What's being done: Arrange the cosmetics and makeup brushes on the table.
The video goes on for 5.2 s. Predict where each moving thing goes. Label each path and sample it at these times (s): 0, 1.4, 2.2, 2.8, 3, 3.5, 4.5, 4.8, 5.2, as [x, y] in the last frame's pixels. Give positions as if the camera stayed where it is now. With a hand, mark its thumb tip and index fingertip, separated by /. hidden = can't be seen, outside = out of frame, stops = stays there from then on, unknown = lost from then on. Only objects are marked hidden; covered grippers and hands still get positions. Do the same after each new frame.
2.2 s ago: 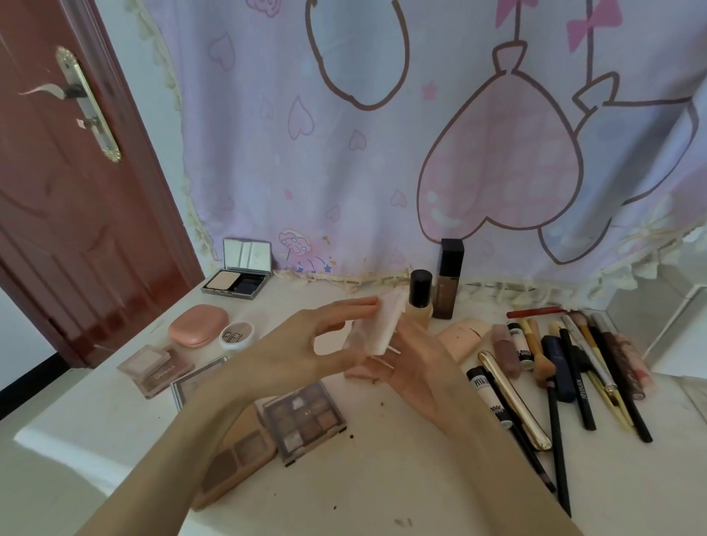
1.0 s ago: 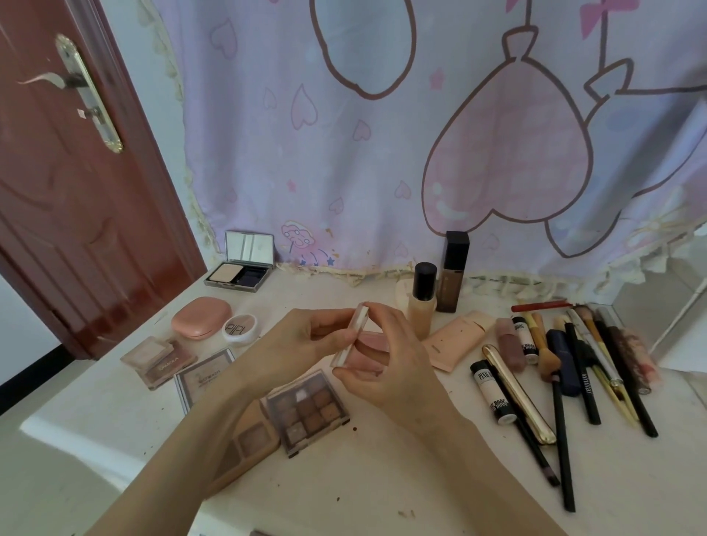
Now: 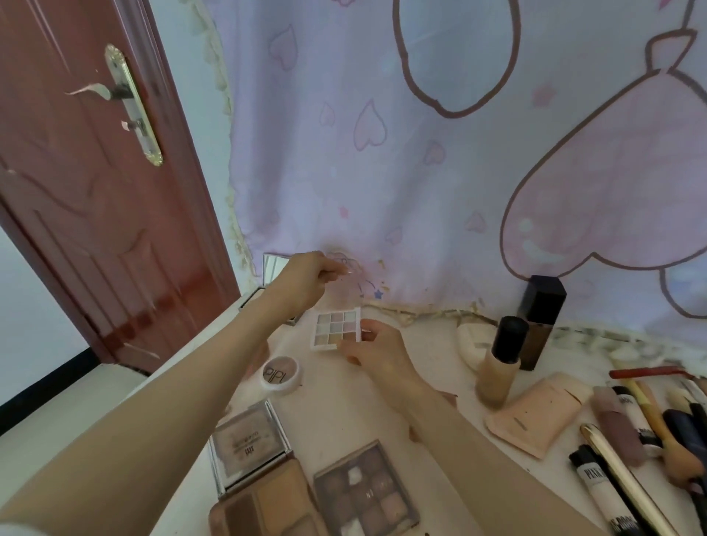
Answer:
dark nine-pan eyeshadow palette: [365, 493] [365, 493] [384, 486] [465, 396] [475, 402] [494, 433] [432, 399] [392, 343] [385, 327]
left hand: [324, 271]/[344, 266] [322, 285]/[339, 255] [357, 417]/[371, 391] [432, 398]/[439, 389] [452, 413]/[445, 390] [507, 486]/[525, 387] [413, 304]/[435, 296] [397, 265]/[409, 262] [373, 267]/[392, 267]
right hand: [338, 343]/[337, 327] [352, 346]/[349, 332] [371, 522]/[371, 417] [510, 383]/[445, 377] [514, 396]/[436, 389] [536, 391]/[431, 372] [445, 364]/[405, 367] [408, 335]/[396, 335] [400, 325]/[392, 319]

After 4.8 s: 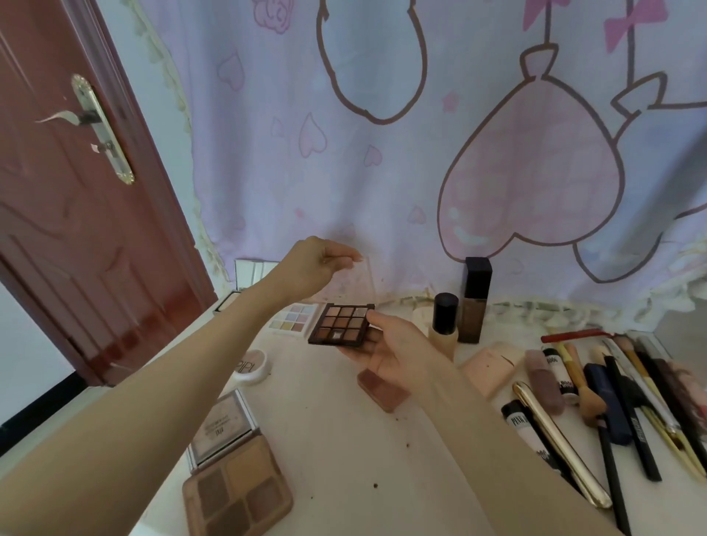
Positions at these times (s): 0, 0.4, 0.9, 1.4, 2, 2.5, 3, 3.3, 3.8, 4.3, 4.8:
round white concealer pot: [251, 369] [251, 369] [251, 369] [251, 369] [256, 364] [300, 353] [312, 359] [302, 371] [291, 378] [297, 370] [331, 345]
round clear lid with black lettering: [250, 361] [250, 361] [250, 361] [250, 361] [253, 358] [289, 349] [303, 353] [296, 360] [291, 363] [285, 367] [278, 360]
left hand: [348, 257]/[360, 254] [334, 263]/[352, 261] [342, 264]/[349, 264] [324, 284]/[338, 267] [268, 366]/[264, 355] [304, 359]/[310, 319] [307, 351]/[315, 330] [304, 349]/[304, 342] [292, 340]/[295, 352] [301, 382]/[300, 342] [293, 378]/[283, 344]
right hand: [362, 318]/[350, 319] [361, 313]/[354, 309] [363, 304]/[359, 305] [343, 312]/[340, 302] [286, 394]/[281, 363] [320, 339]/[289, 352] [321, 339]/[283, 346] [308, 350]/[269, 363] [296, 355]/[264, 366] [303, 353]/[278, 368] [320, 361]/[338, 315]

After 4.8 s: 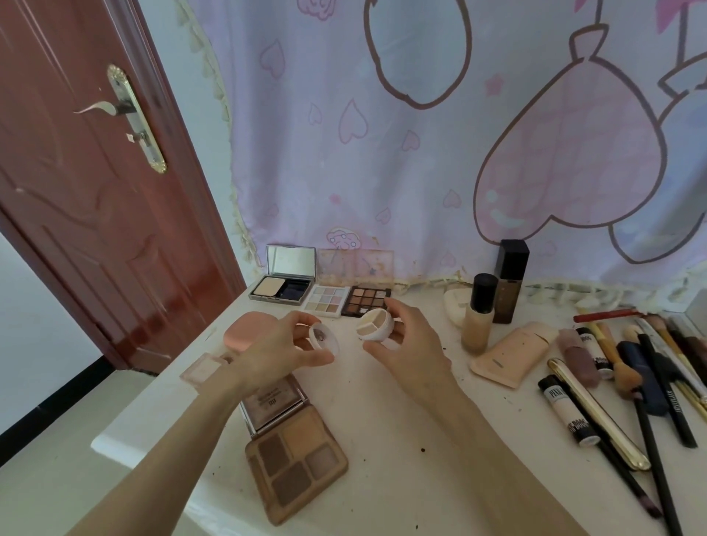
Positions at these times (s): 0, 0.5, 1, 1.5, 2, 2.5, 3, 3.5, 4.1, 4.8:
round clear lid with black lettering: [323, 339] [343, 338] [345, 329] stops
pink two-tone blush compact: hidden hidden hidden [415, 363] [401, 346] [398, 352] [387, 365] [372, 381] stops
left hand: [338, 355]/[325, 325] [347, 350]/[339, 321] [348, 339]/[336, 300] [392, 381]/[388, 334] [390, 356]/[401, 332] [421, 391]/[410, 302] [387, 374]/[402, 318] [365, 320]/[376, 318] [381, 323]/[384, 317] [280, 343]/[291, 327]
right hand: [364, 339]/[378, 297] [381, 337]/[389, 306] [378, 333]/[388, 292] [410, 368]/[418, 343] [407, 345]/[402, 323] [407, 332]/[373, 345] [395, 347]/[363, 354] [385, 376]/[375, 360] [368, 401]/[381, 352] [355, 375]/[352, 349]

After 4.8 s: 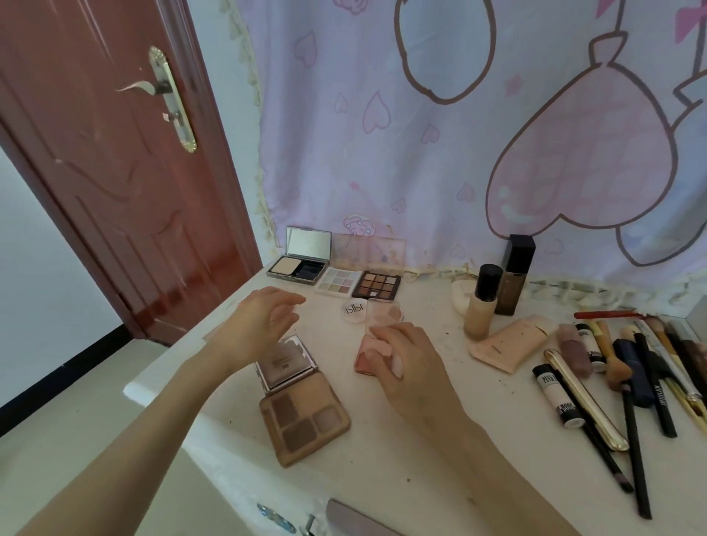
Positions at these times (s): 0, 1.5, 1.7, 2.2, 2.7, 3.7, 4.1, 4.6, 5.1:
silver square mirrored compact: [285, 361] [294, 333] [303, 334] [317, 324] [356, 314] [329, 331] [309, 321] [315, 265] [287, 255]
rounded peach-pink powder compact: [266, 305] [266, 305] [266, 305] [266, 305] [266, 305] [266, 305] [266, 305] [288, 318] [309, 331]
left hand: [293, 314]/[304, 301] [300, 371]/[311, 292] [292, 337]/[314, 300] [303, 319]/[293, 330] [338, 336]/[348, 299] [297, 282]/[314, 259] [298, 255]/[316, 246] [286, 307]/[288, 283] [298, 329]/[312, 312]
right hand: [361, 346]/[360, 324] [295, 331]/[283, 322] [293, 351]/[307, 297] [306, 340]/[328, 287] [361, 302]/[328, 296] [345, 321]/[310, 326] [331, 324]/[311, 314] [328, 282]/[320, 273] [309, 272]/[305, 259]

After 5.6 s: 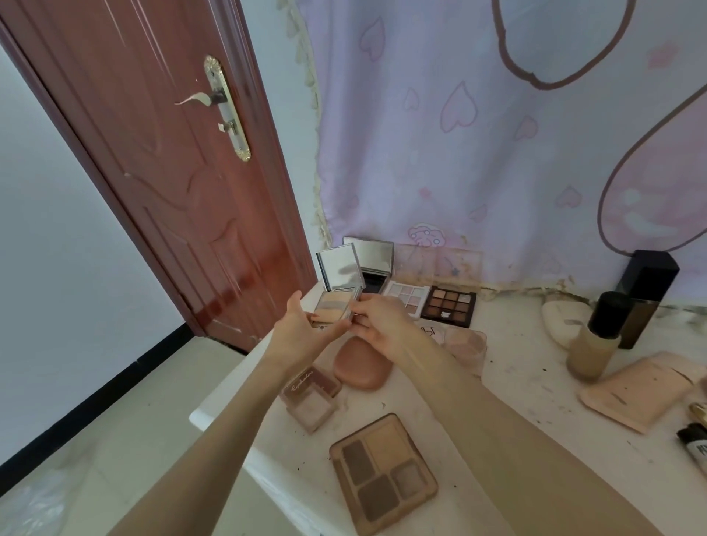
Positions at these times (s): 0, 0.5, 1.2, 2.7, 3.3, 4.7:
silver square mirrored compact: [335, 298] [322, 310] [341, 304] stops
rounded peach-pink powder compact: [362, 364] [354, 364] [358, 353] [407, 344] [409, 349] [365, 317]
left hand: [351, 318]/[300, 288] [324, 334]/[288, 301] [326, 320]/[314, 285] [419, 386]/[415, 292] [397, 358]/[418, 302] [368, 264]/[378, 264]
right hand: [347, 309]/[342, 300] [354, 333]/[351, 319] [349, 372]/[361, 310] [424, 314]/[377, 319] [421, 317]/[374, 328] [369, 340]/[364, 311]

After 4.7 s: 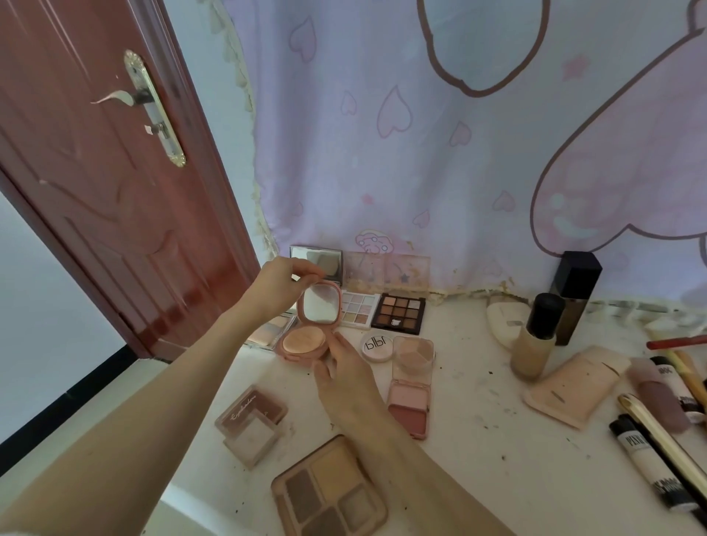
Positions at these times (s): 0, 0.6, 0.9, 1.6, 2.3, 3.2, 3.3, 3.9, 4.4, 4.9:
rounded peach-pink powder compact: [308, 333] [303, 340] [304, 338] [314, 360] stops
small clear highlighter case: [252, 438] [252, 438] [252, 438] [259, 438] [340, 404] [332, 352] [329, 343] [343, 344] stops
left hand: [314, 275]/[325, 274] [300, 369]/[291, 302] [303, 361]/[288, 303] [285, 441]/[285, 400] [354, 432]/[352, 359] [318, 309]/[336, 297] [319, 299]/[336, 296] [351, 307]/[357, 308] [353, 297]/[361, 302] [340, 293]/[359, 290]
right hand: [316, 356]/[310, 324] [331, 356]/[319, 322] [329, 356]/[314, 324] [323, 413]/[316, 386] [342, 392]/[318, 399] [365, 369]/[350, 367] [403, 341]/[383, 347] [447, 361]/[440, 330] [447, 365]/[435, 342] [440, 358]/[432, 346]

